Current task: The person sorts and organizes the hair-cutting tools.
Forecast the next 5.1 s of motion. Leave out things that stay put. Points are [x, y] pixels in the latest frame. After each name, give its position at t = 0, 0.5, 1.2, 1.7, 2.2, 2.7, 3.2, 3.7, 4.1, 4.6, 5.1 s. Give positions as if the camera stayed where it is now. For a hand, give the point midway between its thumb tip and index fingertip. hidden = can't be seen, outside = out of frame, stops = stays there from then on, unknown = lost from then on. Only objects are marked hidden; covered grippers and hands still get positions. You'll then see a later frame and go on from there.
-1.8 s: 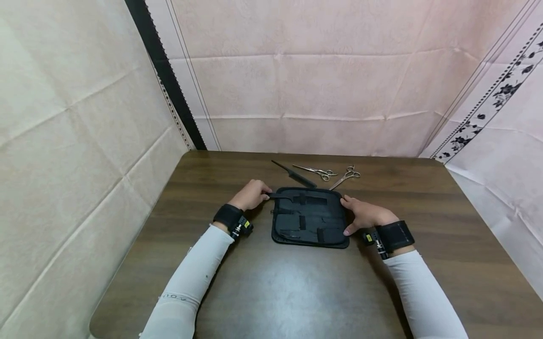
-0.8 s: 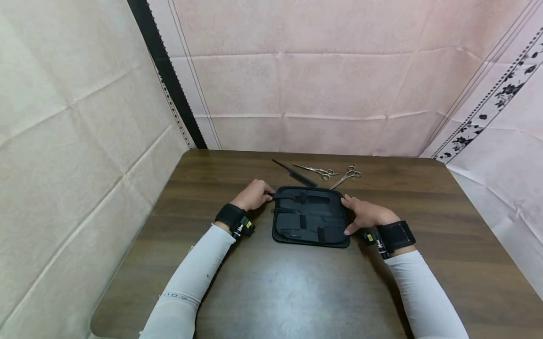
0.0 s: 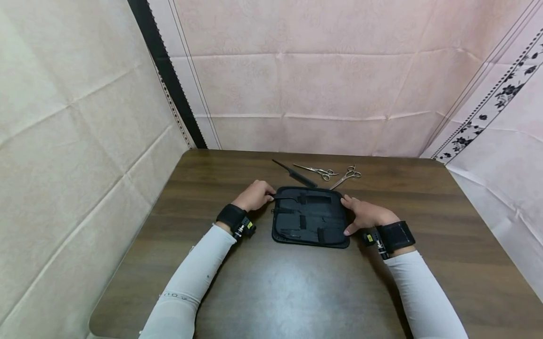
left hand: [272, 196] [274, 196] [275, 196] [275, 196] [282, 197] [284, 200] [285, 203] stops

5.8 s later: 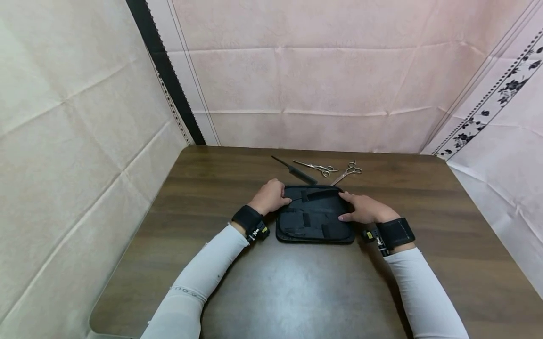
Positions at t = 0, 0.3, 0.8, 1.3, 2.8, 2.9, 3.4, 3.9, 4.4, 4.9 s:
black tail comb: [294, 170] [294, 170] [294, 170] [294, 170] [291, 170] [290, 170] [282, 183] [280, 186] [278, 190] [278, 195]
left hand: [284, 200] [285, 199] [284, 197] [285, 196] [275, 161] [274, 162] [266, 179] [263, 183] [260, 188] [259, 197]

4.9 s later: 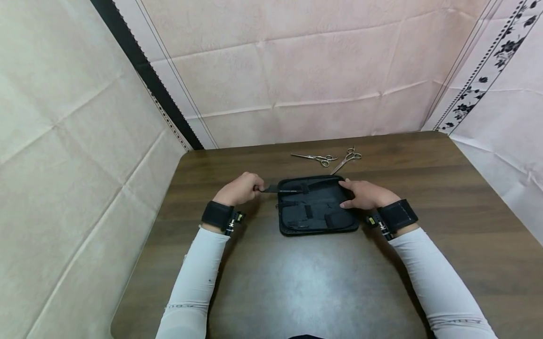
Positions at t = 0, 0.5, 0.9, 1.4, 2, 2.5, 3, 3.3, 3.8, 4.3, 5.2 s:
left hand: [258, 193] [258, 194] [261, 198] [260, 196] [262, 198] [261, 192] [263, 187] [264, 188] [265, 189] [269, 189] [271, 192]

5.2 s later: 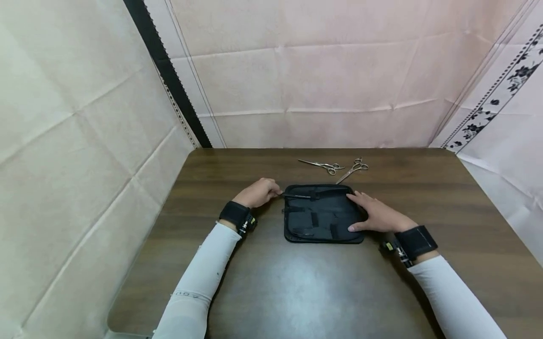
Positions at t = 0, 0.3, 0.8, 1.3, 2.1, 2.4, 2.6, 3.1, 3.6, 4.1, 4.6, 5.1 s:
black tail comb: [288, 195] [287, 196] [287, 196] [292, 195] [296, 195] [296, 196] [296, 195] [296, 195] stops

